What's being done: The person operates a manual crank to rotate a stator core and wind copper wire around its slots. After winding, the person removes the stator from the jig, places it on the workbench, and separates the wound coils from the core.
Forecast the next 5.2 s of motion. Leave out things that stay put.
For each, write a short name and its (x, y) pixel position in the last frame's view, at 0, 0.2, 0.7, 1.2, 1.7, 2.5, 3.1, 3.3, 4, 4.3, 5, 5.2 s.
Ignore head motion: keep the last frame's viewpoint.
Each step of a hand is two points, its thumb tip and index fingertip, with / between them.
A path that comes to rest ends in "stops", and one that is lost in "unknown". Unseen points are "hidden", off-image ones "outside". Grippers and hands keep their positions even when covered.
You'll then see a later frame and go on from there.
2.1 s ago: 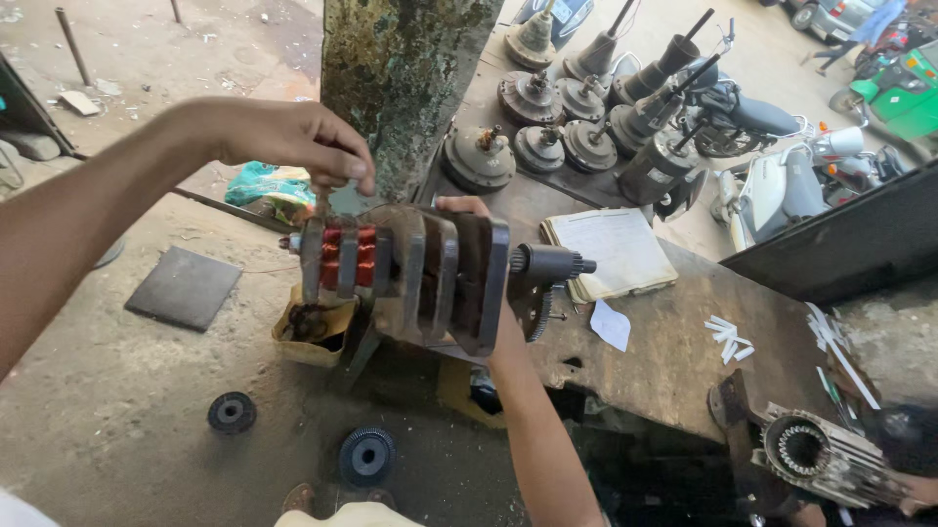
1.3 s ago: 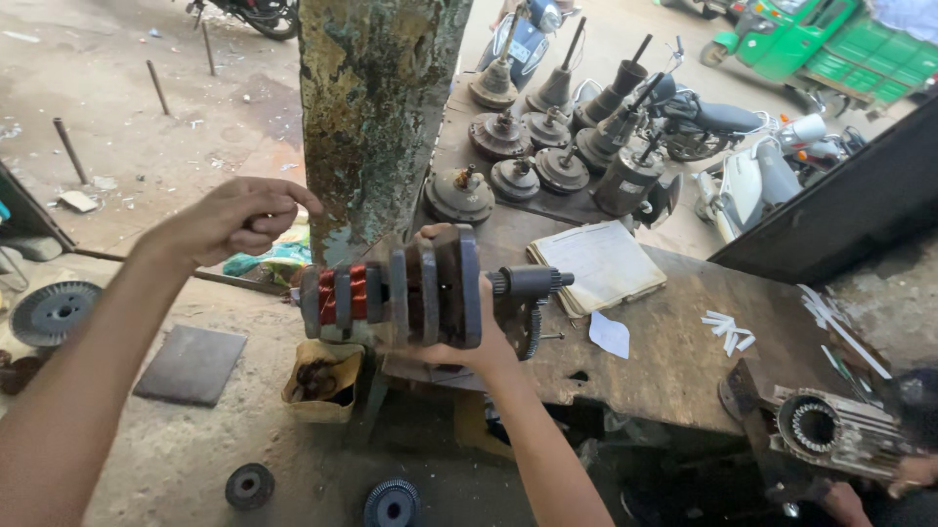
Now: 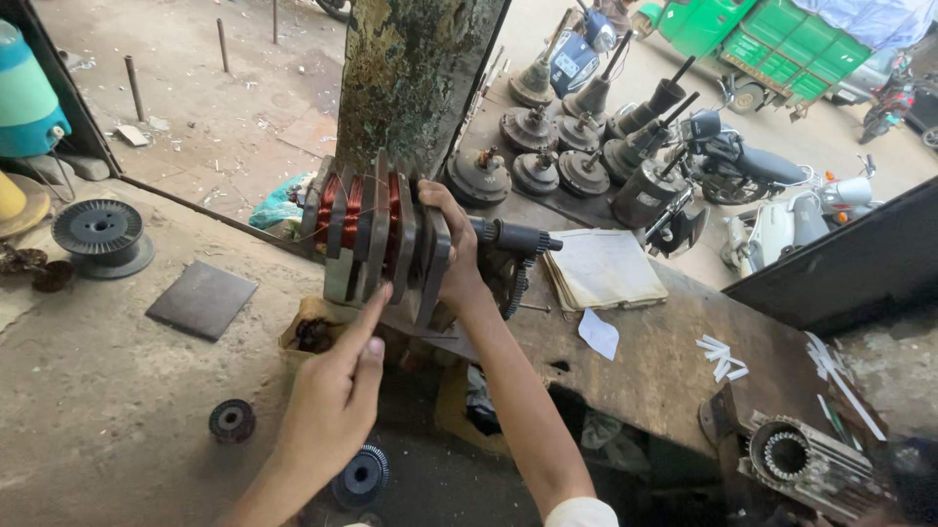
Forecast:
stepped winding form with copper coils: (378, 234) (386, 234) (374, 223) (379, 218) (397, 225) (400, 220) (403, 244) (401, 249) (392, 219) (398, 229) (387, 206) (369, 207)
thin copper wire strand: (388, 281) (394, 283) (429, 249) (419, 289) (413, 292) (401, 214) (395, 176) (392, 157) (433, 270) (415, 304) (391, 340) (388, 348)
left hand: (380, 347)/(382, 284) (387, 348)/(387, 291) (431, 330)/(426, 267) (413, 354)/(409, 304) (397, 349)/(404, 295) (370, 234)/(382, 230) (395, 153)/(387, 179) (368, 132)/(378, 151) (423, 323)/(423, 281) (412, 330)/(414, 318) (391, 348)/(403, 359) (386, 354)/(397, 369)
right hand: (437, 247)/(432, 193) (397, 252)/(414, 210) (435, 229)/(428, 196) (410, 247)/(453, 210) (409, 250)/(441, 180) (419, 259)/(437, 172) (419, 272)/(417, 192) (427, 247)/(439, 186) (432, 260)/(436, 209) (420, 269)/(464, 155) (586, 259)/(571, 250) (527, 325)/(529, 325)

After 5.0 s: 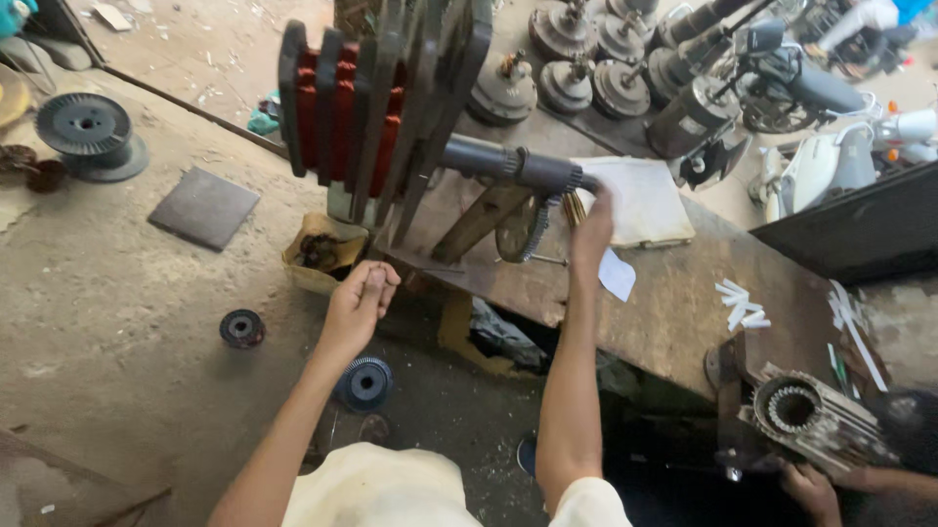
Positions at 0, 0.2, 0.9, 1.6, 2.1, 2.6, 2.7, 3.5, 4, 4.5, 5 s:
stepped winding form with copper coils: (381, 110) (362, 110) (390, 177) (377, 147) (396, 92) (402, 93) (392, 114) (417, 149) (405, 116) (405, 99) (416, 111)
metal hand crank: (547, 259) (535, 254) (511, 254) (513, 245) (517, 249) (529, 278) (542, 279) (564, 138) (522, 250) (560, 276) (587, 132)
thin copper wire strand: (383, 265) (379, 272) (387, 273) (385, 275) (384, 289) (386, 284) (389, 283) (396, 287) (387, 291) (391, 288) (395, 285)
left hand: (381, 274)/(395, 285) (377, 278)/(389, 294) (390, 280)/(394, 292) (389, 280)/(399, 293) (384, 295)/(398, 301) (387, 291)/(399, 297) (389, 288)/(400, 295) (396, 292)/(406, 300) (388, 292)/(400, 300) (388, 295)/(402, 297) (399, 292)/(409, 295)
right hand: (604, 190)/(588, 178) (530, 256)/(532, 256) (514, 251)/(530, 260) (516, 247)/(530, 254) (516, 251)/(528, 255) (537, 281)/(546, 287) (552, 276)/(560, 284) (574, 143)/(577, 140) (518, 250)/(536, 251) (573, 271)/(582, 279) (597, 140)/(603, 133)

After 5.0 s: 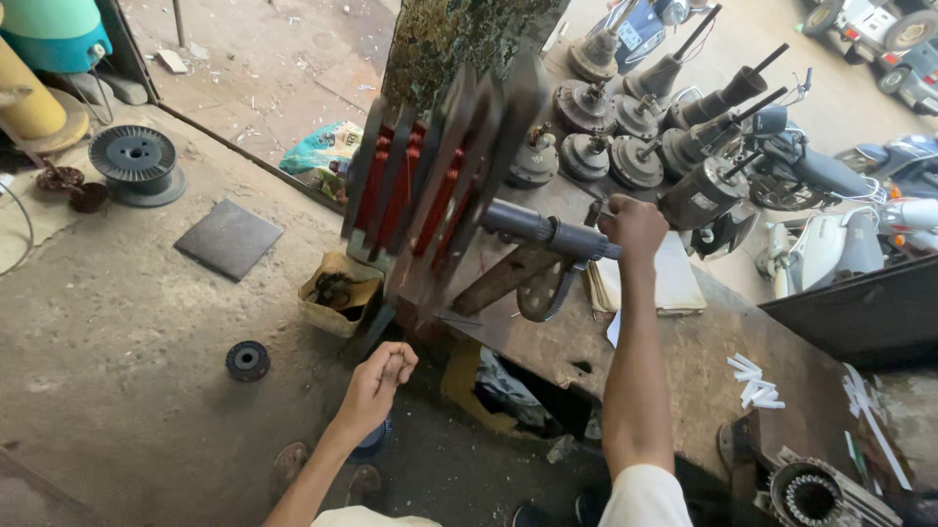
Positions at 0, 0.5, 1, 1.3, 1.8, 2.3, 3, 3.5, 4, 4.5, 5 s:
stepped winding form with copper coils: (434, 183) (421, 186) (437, 171) (450, 192) (437, 178) (438, 172) (429, 165) (425, 195) (418, 204) (408, 205) (418, 200)
metal hand crank: (598, 211) (529, 325) (616, 308) (605, 216) (524, 313) (531, 352) (532, 347) stops
thin copper wire strand: (399, 353) (398, 359) (398, 356) (397, 359) (401, 359) (410, 343) (398, 348) (398, 370) (396, 386) (404, 411) (393, 424)
left hand: (402, 361)/(412, 363) (400, 361)/(409, 366) (400, 363)/(408, 368) (398, 363)/(406, 369) (400, 367)/(409, 374) (410, 345)/(423, 359) (398, 351)/(408, 368) (399, 375)/(408, 384) (397, 391)/(405, 395) (405, 415)/(411, 417) (397, 429)/(403, 431)
right hand: (607, 218)/(612, 212) (532, 327)/(547, 332) (633, 286)/(643, 311) (619, 216)/(623, 213) (527, 311)/(545, 316) (539, 353)/(551, 359) (538, 348)/(550, 357) (537, 344)/(551, 352) stops

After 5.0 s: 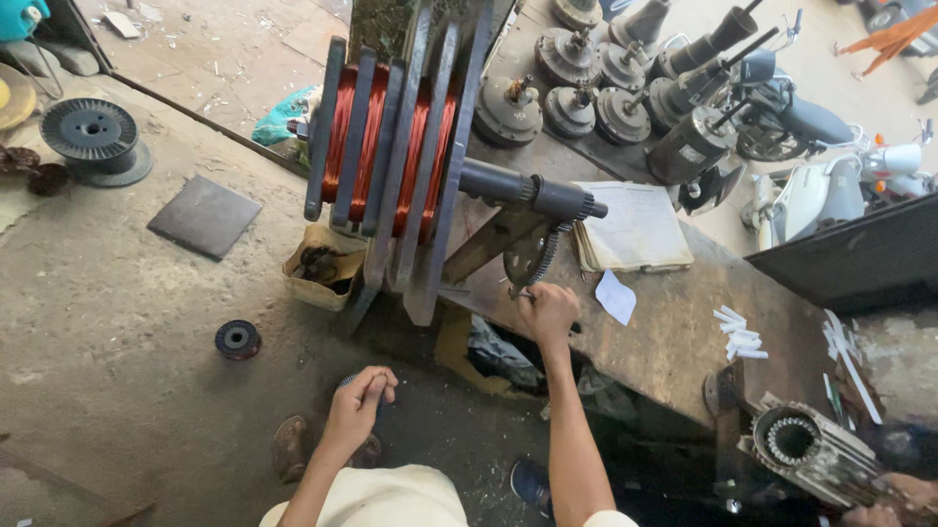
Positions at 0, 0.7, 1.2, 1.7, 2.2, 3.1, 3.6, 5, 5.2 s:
stepped winding form with copper coils: (399, 152) (397, 139) (412, 136) (404, 149) (432, 144) (407, 138) (408, 135) (408, 140) (417, 149)
metal hand crank: (517, 291) (519, 286) (547, 309) (547, 315) (624, 213) (516, 279) (529, 292) (542, 314) (603, 290)
thin copper wire strand: (383, 375) (380, 370) (402, 348) (386, 372) (393, 354) (386, 330) (388, 323) (385, 336) (383, 336)
left hand: (386, 379)/(393, 381) (381, 370)/(390, 376) (403, 353)/(411, 360) (387, 380)/(396, 388) (392, 358)/(401, 368) (387, 335)/(391, 324) (390, 326)/(392, 321) (385, 344)/(388, 345) (386, 340)/(387, 339)
right hand: (523, 294)/(531, 299) (525, 289)/(536, 294) (558, 302)/(567, 317) (560, 307)/(569, 323) (643, 187)/(648, 208) (516, 274)/(536, 277) (530, 297)/(539, 297) (549, 314)/(557, 313) (615, 272)/(626, 289)

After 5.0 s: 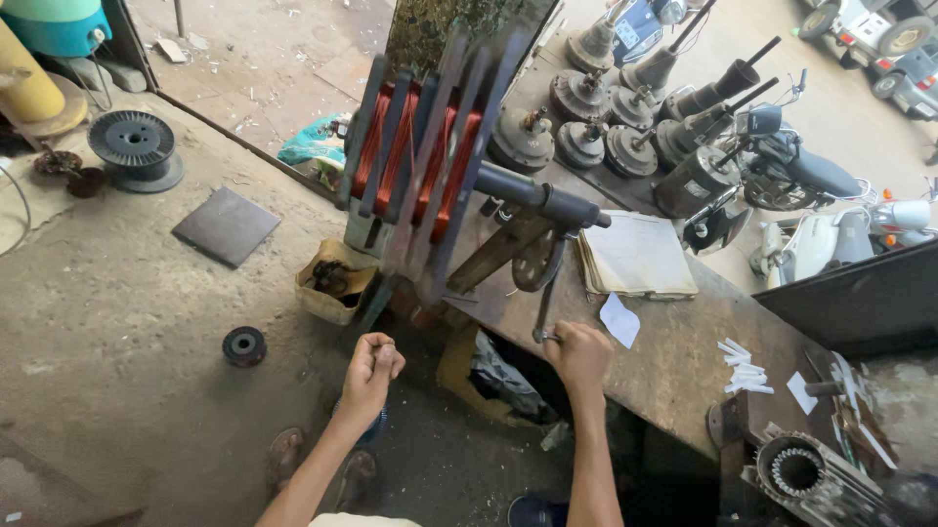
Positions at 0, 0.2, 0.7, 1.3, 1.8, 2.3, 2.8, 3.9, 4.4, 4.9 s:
stepped winding form with copper coils: (425, 158) (434, 161) (435, 156) (427, 149) (445, 166) (432, 173) (433, 171) (424, 166) (446, 157) (445, 156)
metal hand crank: (542, 334) (603, 313) (576, 220) (591, 328) (573, 245) (620, 282) (554, 276) (523, 310) (605, 315) (578, 251)
right hand: (550, 335)/(557, 334) (616, 296)/(626, 313) (582, 205)/(583, 202) (605, 316)/(614, 329) (551, 231)/(559, 228) (632, 267)/(639, 282) (542, 264)/(552, 268) (523, 310)/(535, 315) (620, 300)/(628, 318) (573, 228)/(566, 225)

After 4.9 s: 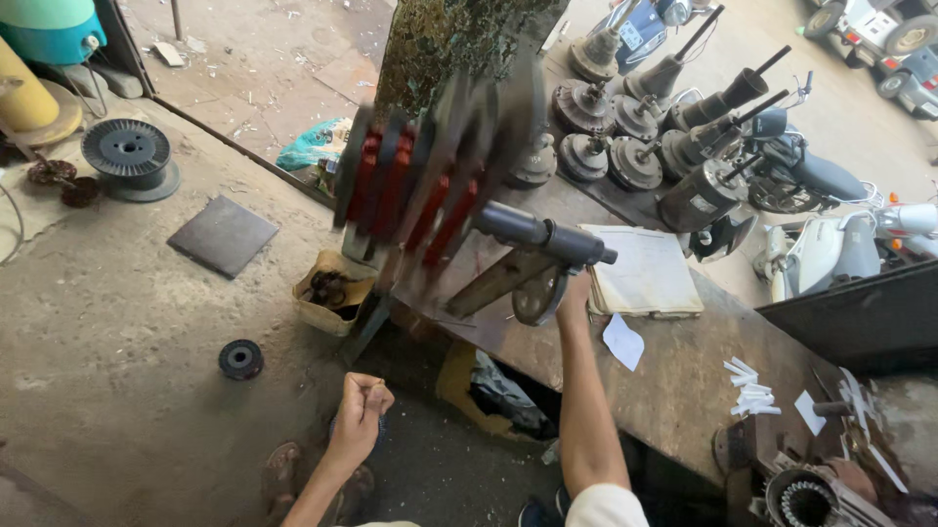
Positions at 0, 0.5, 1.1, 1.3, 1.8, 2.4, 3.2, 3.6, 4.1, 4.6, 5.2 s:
stepped winding form with copper coils: (431, 183) (417, 216) (409, 228) (406, 199) (420, 189) stops
metal hand crank: (570, 274) (629, 278) (539, 322) (518, 337) (527, 332) hidden hidden hidden hidden hidden hidden
thin copper wire strand: (380, 382) (378, 373) (377, 363) (370, 362) (376, 396) (447, 242) (442, 244) (459, 245) (461, 254) (469, 257) (472, 263)
left hand: (378, 384)/(378, 388) (378, 374)/(376, 376) (372, 368)/(370, 367) (370, 368)/(367, 367) (373, 406)/(383, 398) (341, 375)/(354, 374) (391, 94)/(415, 89) (282, 124)/(330, 98) (314, 207)/(324, 188) (291, 204)/(290, 180) (264, 218)/(275, 203)
right hand: (564, 250)/(557, 247) (637, 261)/(649, 279) (522, 309)/(533, 309) (512, 326)/(532, 328) (516, 344)/(529, 330) (447, 255)/(431, 247) (437, 253)/(424, 249) (453, 259)/(437, 252) (458, 266)/(444, 261) (465, 271)/(452, 265) (468, 277)/(456, 275)

